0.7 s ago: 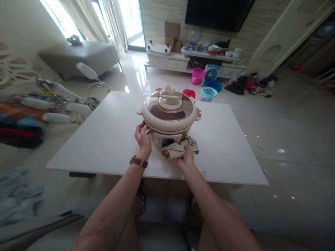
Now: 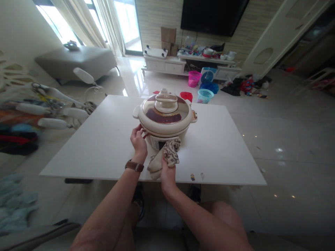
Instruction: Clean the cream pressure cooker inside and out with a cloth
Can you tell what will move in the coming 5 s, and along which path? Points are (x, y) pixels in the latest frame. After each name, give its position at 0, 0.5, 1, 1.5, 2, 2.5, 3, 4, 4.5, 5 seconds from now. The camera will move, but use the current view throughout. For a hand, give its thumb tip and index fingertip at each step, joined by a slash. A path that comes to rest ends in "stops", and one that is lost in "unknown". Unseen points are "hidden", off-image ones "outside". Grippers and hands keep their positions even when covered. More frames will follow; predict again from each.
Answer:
cream pressure cooker: (164, 121) (164, 121) (164, 121) (164, 121) (167, 121) (174, 119) (173, 119) (170, 118) stops
beige and brown patterned cloth: (165, 156) (191, 142) (196, 145) (205, 151) (205, 151) (205, 151) (205, 151) (205, 151) (205, 151) (195, 149)
left hand: (142, 130)/(142, 125) (141, 130)/(142, 126) (142, 129)/(141, 126) (165, 148)/(151, 140) (174, 147)/(149, 137) (167, 141)/(149, 125) (166, 141)/(152, 129) unknown
right hand: (164, 156)/(164, 153) (194, 140)/(195, 137) unknown

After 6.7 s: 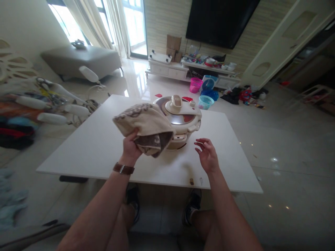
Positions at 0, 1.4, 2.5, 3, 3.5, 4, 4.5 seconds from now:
beige and brown patterned cloth: (146, 128) (155, 118) (163, 139) (167, 149) (163, 145) (159, 141) (173, 127)
left hand: (133, 125)/(133, 120) (165, 131)/(157, 116) unknown
right hand: (203, 142)/(201, 140) (193, 141)/(197, 130) (185, 142)/(194, 127) stops

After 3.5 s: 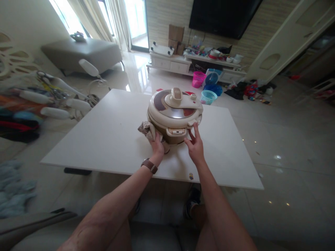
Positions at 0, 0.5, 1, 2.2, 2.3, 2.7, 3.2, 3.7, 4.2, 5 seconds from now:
beige and brown patterned cloth: (162, 139) (158, 135) (171, 120) (151, 116) (149, 116) (149, 118) (149, 117) (159, 135) (162, 140) (166, 143)

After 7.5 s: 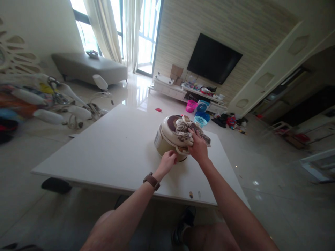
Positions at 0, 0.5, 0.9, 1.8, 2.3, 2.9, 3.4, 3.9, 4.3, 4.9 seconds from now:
beige and brown patterned cloth: (191, 134) (191, 138) (196, 149) (194, 159) (180, 163) (171, 169) (169, 169) (171, 169) (200, 157) (190, 159)
left hand: (176, 155)/(177, 157) (171, 151)/(172, 151) (172, 151)/(173, 150) (180, 147)/(176, 151) stops
right hand: (190, 144)/(187, 129) (192, 148)/(187, 135) (194, 159)/(195, 151) (191, 159)/(191, 157) (178, 163)/(178, 162) (171, 166)/(171, 164) (169, 167)/(170, 165) (175, 165)/(175, 164) (197, 156)/(198, 156) (186, 159)/(185, 157)

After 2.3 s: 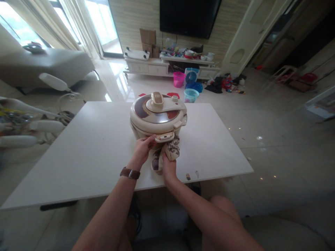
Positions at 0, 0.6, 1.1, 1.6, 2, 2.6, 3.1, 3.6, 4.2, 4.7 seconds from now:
beige and brown patterned cloth: (167, 151) (158, 160) (157, 161) (159, 160) (189, 137) (177, 143) (175, 144) (178, 142) stops
right hand: (163, 152)/(165, 150) (157, 157)/(158, 154) (155, 159)/(157, 155) (162, 155)/(163, 152) (185, 137)/(187, 136) (171, 145)/(171, 143) (168, 147)/(169, 144) (173, 145)/(174, 142) stops

